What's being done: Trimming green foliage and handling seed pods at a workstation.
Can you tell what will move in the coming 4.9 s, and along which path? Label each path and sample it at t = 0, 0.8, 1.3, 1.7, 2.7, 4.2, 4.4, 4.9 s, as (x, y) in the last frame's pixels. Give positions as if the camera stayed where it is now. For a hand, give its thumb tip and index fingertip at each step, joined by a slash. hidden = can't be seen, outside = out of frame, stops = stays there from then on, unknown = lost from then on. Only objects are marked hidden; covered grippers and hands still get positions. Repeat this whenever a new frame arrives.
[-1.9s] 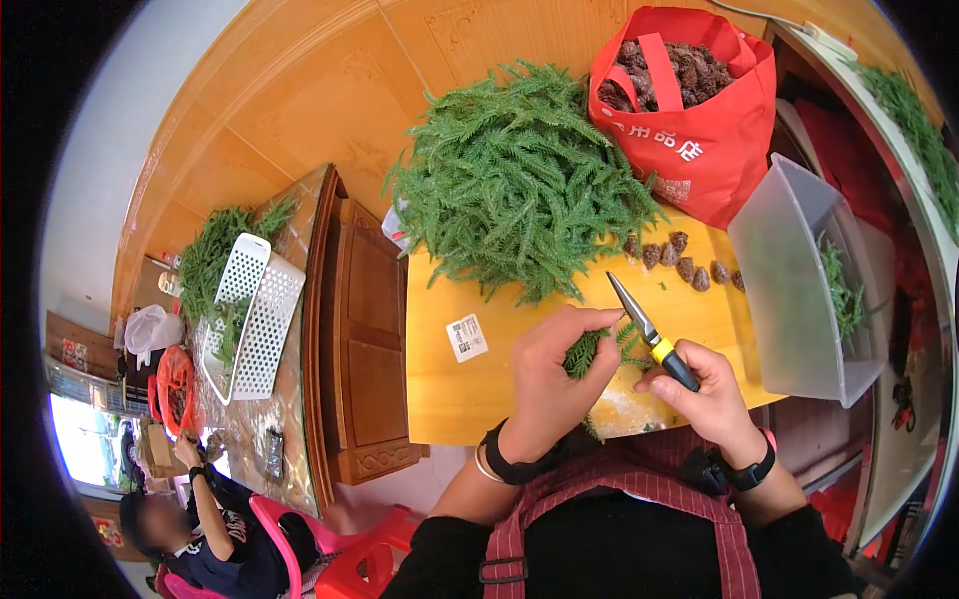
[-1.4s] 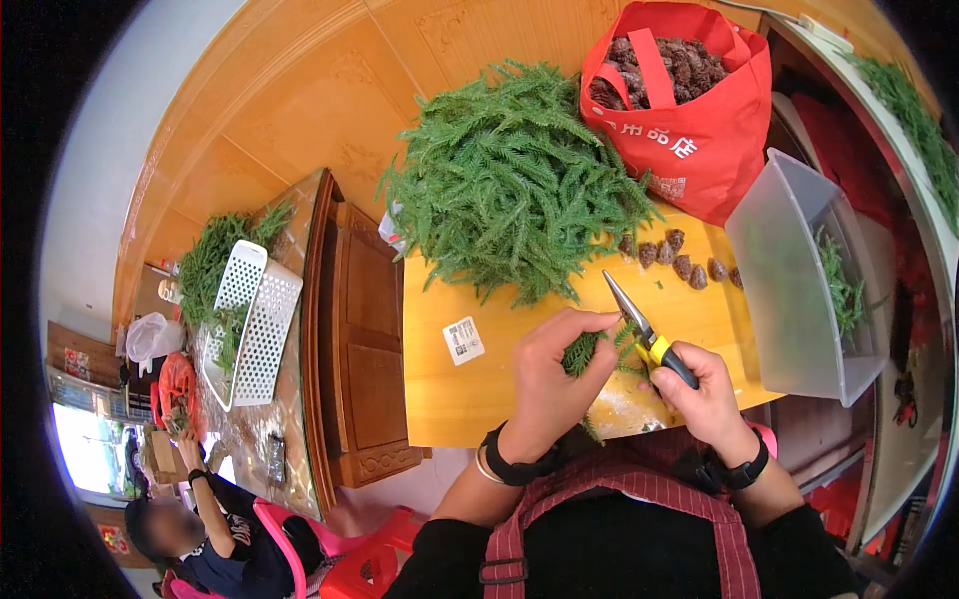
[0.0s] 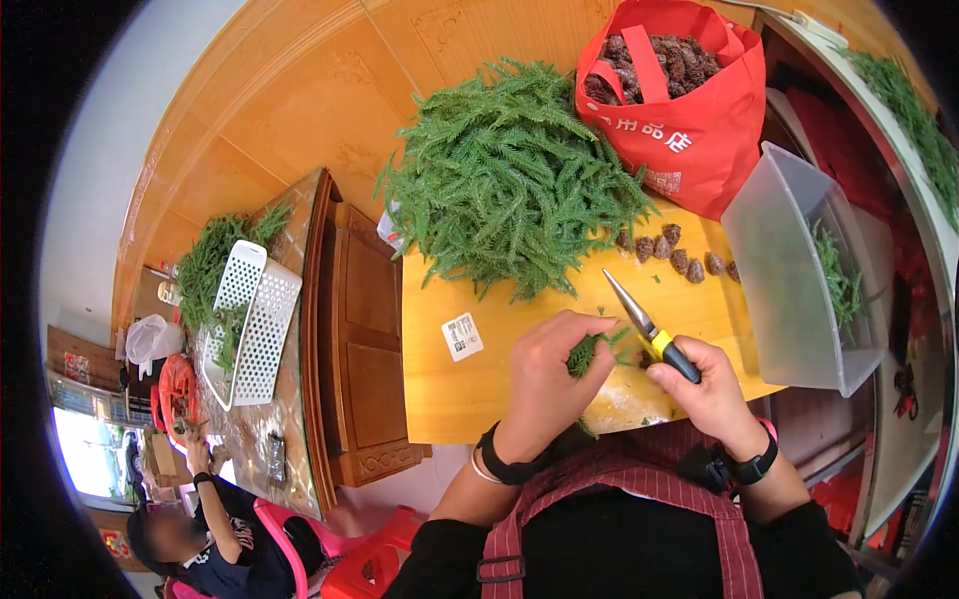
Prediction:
yellow and black needle-nose pliers: (655, 335) (670, 356) (670, 356) (670, 351) (676, 344) (675, 389) (667, 391) (663, 390)
green foliage sprig: (590, 355) (562, 386) (563, 384) (566, 366) (585, 353) (584, 352) (581, 349) (574, 353)
left hand: (597, 341)/(604, 324) (591, 363)/(593, 349) (588, 368)/(588, 357) (582, 346)/(587, 335) (596, 368)/(593, 326) (568, 359)/(589, 346) (576, 357)/(588, 342) (567, 354)/(584, 335)
right hand: (649, 372)/(673, 380) (678, 390)/(693, 369) (680, 385)/(704, 370) (678, 389)/(703, 373) (682, 383)/(712, 368) (701, 419)/(700, 430) (701, 427)/(690, 444) (700, 432)/(672, 446)

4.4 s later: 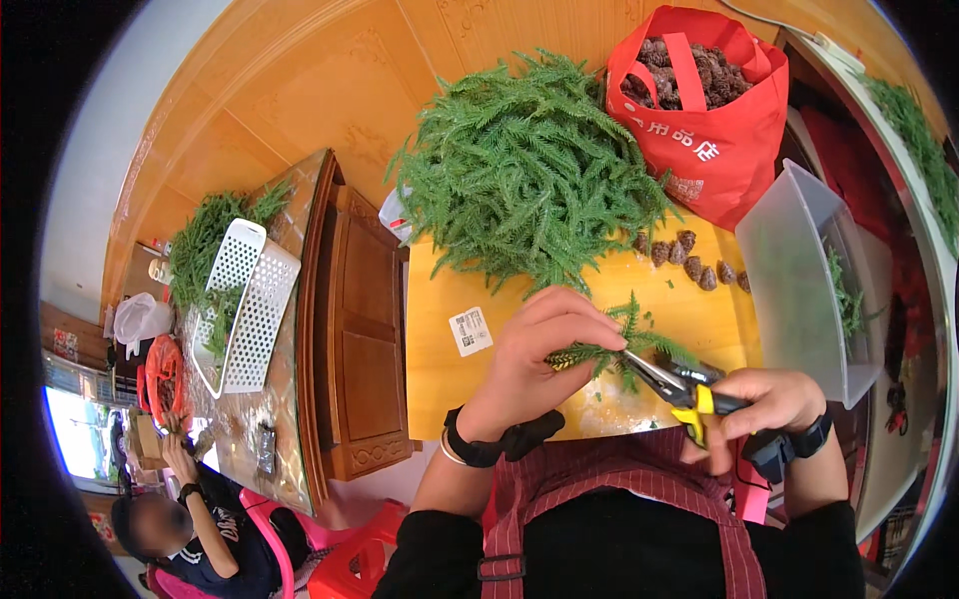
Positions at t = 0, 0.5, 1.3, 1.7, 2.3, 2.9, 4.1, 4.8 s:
yellow and black needle-nose pliers: (686, 395) (682, 394) (699, 348) (693, 353) (696, 360) (693, 352) (705, 357) (692, 356)
green foliage sprig: (607, 350) (599, 354) (594, 347) (593, 354) (597, 354) (595, 351) (625, 343) (606, 350)
right hand: (719, 431)/(706, 448) (718, 436)/(688, 450) (712, 394)/(723, 367) (707, 393)/(722, 371) (710, 393)/(729, 376) (703, 394)/(713, 370) (707, 384)/(727, 366) (699, 396)/(715, 373)

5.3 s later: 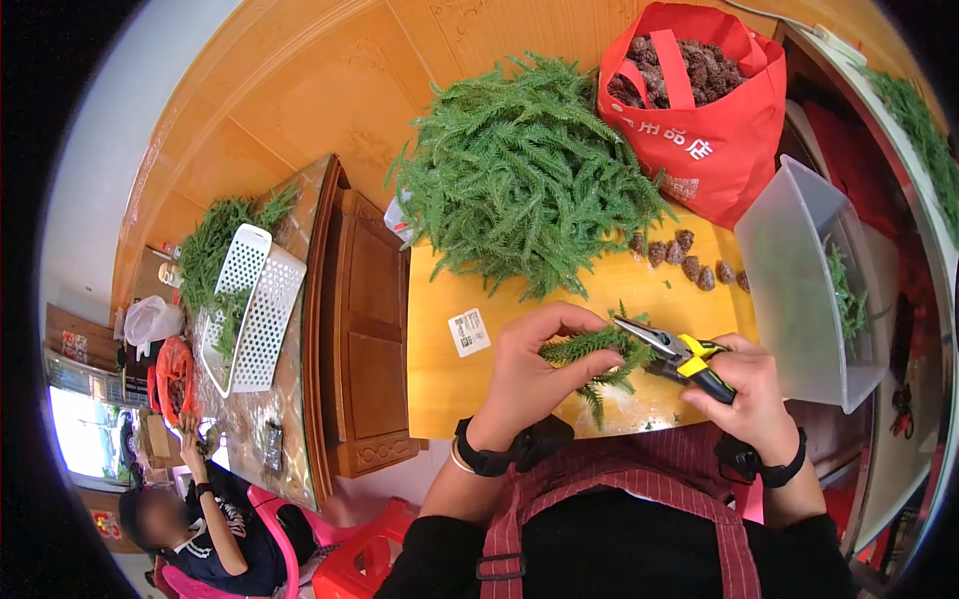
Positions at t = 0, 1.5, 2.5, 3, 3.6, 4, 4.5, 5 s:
yellow and black needle-nose pliers: (682, 353) (678, 351) (720, 323) (704, 314) (686, 304) (691, 308) hidden hidden
green foliage sprig: (596, 352) (607, 316) (841, 271) hidden hidden hidden hidden hidden
green foliage sprig: hidden hidden hidden hidden hidden (563, 209) (639, 271) (642, 272)
left hand: (609, 359)/(596, 327) (615, 333)/(600, 327) (861, 252)/(846, 225) (845, 243)/(833, 214) (515, 229)/(515, 208) (528, 227)/(533, 206) (600, 272)/(625, 263) (617, 299)/(624, 265)
right hand: (681, 405)/(696, 382) (673, 406)/(692, 383) (711, 360)/(718, 348) (708, 347)/(716, 338) (704, 347)/(711, 333) (708, 324)/(714, 313) (674, 286)/(671, 247) (679, 275)/(679, 250)

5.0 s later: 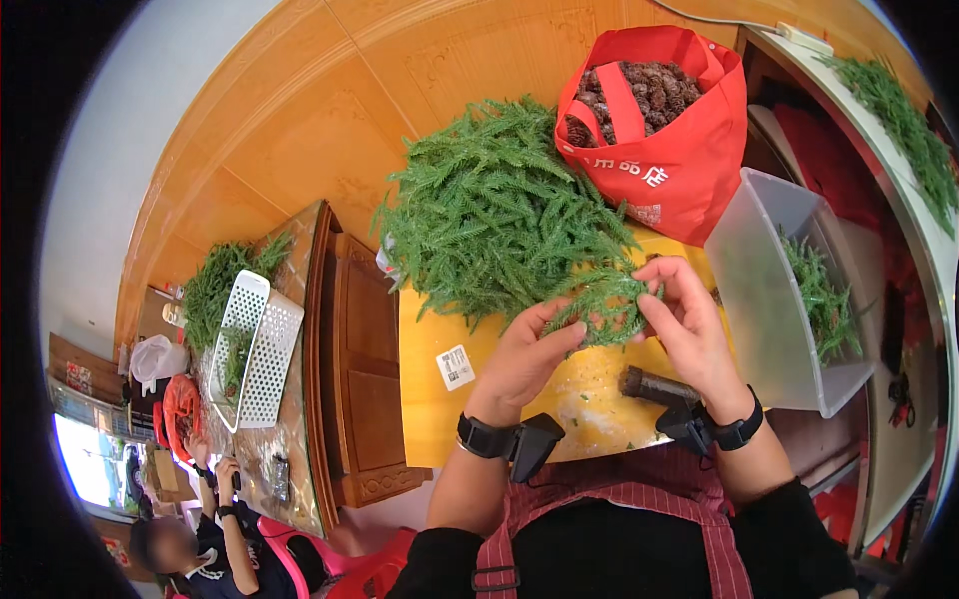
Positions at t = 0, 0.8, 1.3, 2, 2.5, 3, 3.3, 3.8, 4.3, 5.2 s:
green foliage sprig: (604, 302) (617, 306) (620, 315) (622, 341) (624, 345) (617, 341) (614, 338) (614, 340) (618, 344) (625, 354)
left hand: (582, 330)/(588, 297) (581, 312)/(589, 285) (596, 320)/(584, 272) (607, 322)/(601, 294) (609, 327)/(597, 318) (598, 313)/(597, 302) (596, 306)/(596, 297) (609, 319)/(604, 311) (606, 314)/(600, 311) (617, 326)/(613, 326)
right hand: (639, 302)/(637, 278) (658, 296)/(678, 275) (640, 325)/(642, 303) (647, 317)/(636, 301) (650, 317)/(635, 304) (647, 320)/(647, 307) (644, 329)/(642, 302) (645, 331)/(635, 311) (653, 327)/(653, 320) (638, 333)/(643, 318)

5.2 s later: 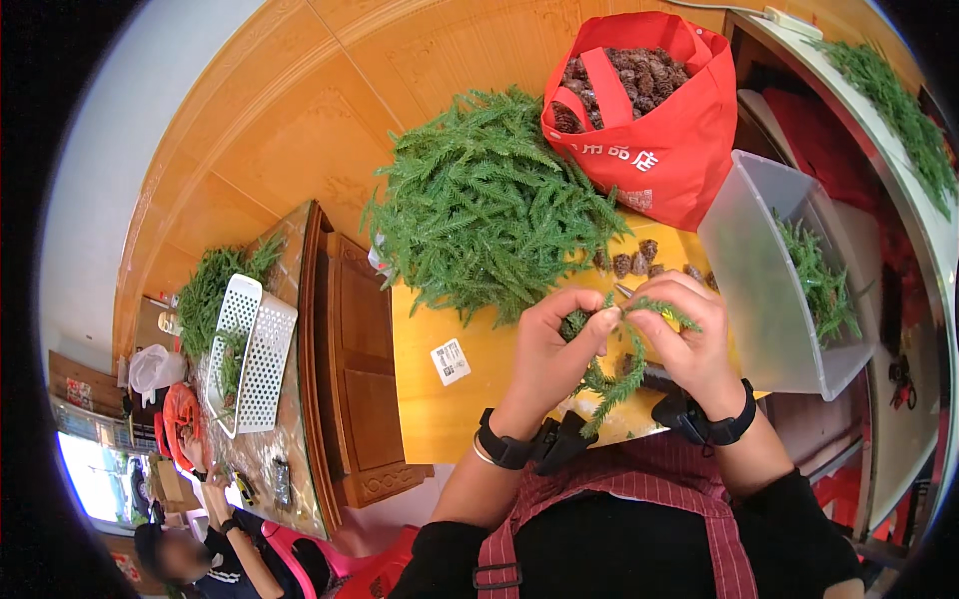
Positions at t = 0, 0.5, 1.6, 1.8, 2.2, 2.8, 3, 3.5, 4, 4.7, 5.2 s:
green foliage sprig: (620, 341) (617, 329) (620, 328) (623, 329) (626, 328) (626, 329) (626, 329) (622, 335) (623, 345) (619, 360) (610, 360)
left hand: (612, 313)/(607, 313) (609, 313)/(602, 310) (596, 312)/(592, 306) (600, 314)/(594, 305) (618, 333)/(600, 308) (608, 316)/(602, 296) (606, 314)/(601, 297) (604, 306)/(600, 302) (613, 320)/(611, 307) (611, 334)/(610, 322) (606, 334)/(604, 323)
right hand: (634, 319)/(638, 304) (642, 285)/(631, 310) (624, 323)/(626, 316) (623, 319)/(617, 301) (630, 314)/(621, 292) (628, 311)/(625, 284) (627, 312)/(623, 288) (630, 311)/(624, 294) (641, 314)/(630, 319) (634, 352)/(631, 334) (621, 341)/(642, 332)

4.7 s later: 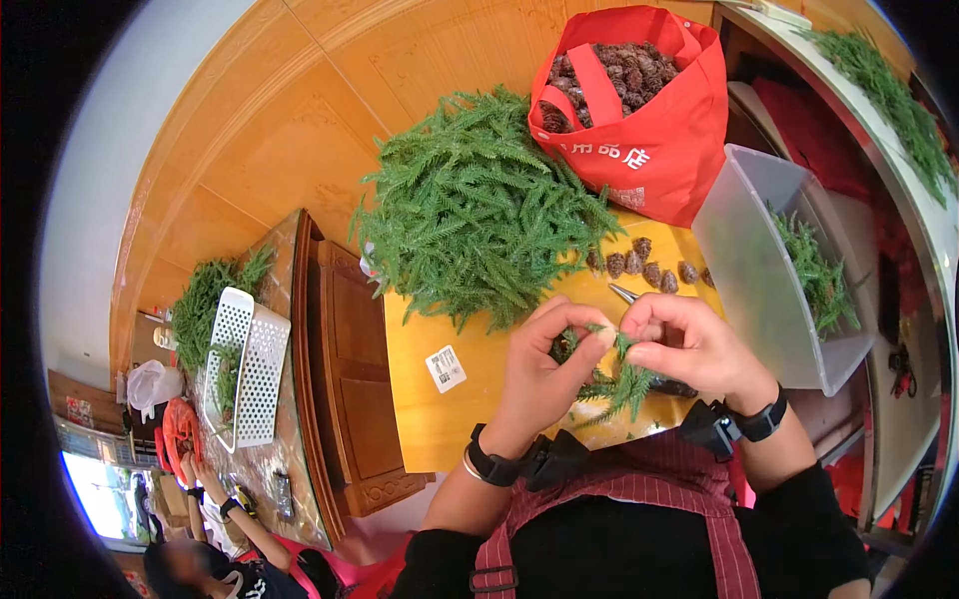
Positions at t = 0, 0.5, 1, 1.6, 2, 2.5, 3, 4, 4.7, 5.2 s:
green foliage sprig: (614, 364) (605, 364) (597, 340) (613, 347) (613, 346) (612, 353) (609, 350) (605, 334) (616, 333) (619, 338)
left hand: (606, 338)/(603, 325) (600, 338)/(598, 327) (591, 325)/(584, 314) (596, 326)/(590, 318) (594, 317)/(590, 309) (601, 330)/(594, 318) (601, 327)/(591, 320) (587, 321)/(578, 311) (617, 342)/(604, 334) (602, 316)/(595, 317)
right hand: (629, 356)/(625, 337) (616, 344)/(636, 335) (603, 320)/(629, 314) (612, 327)/(606, 302) (618, 321)/(613, 309) (633, 321)/(616, 316) (612, 346)/(615, 320) (623, 317)/(609, 323) (629, 329)/(625, 317) (629, 328)/(629, 313)

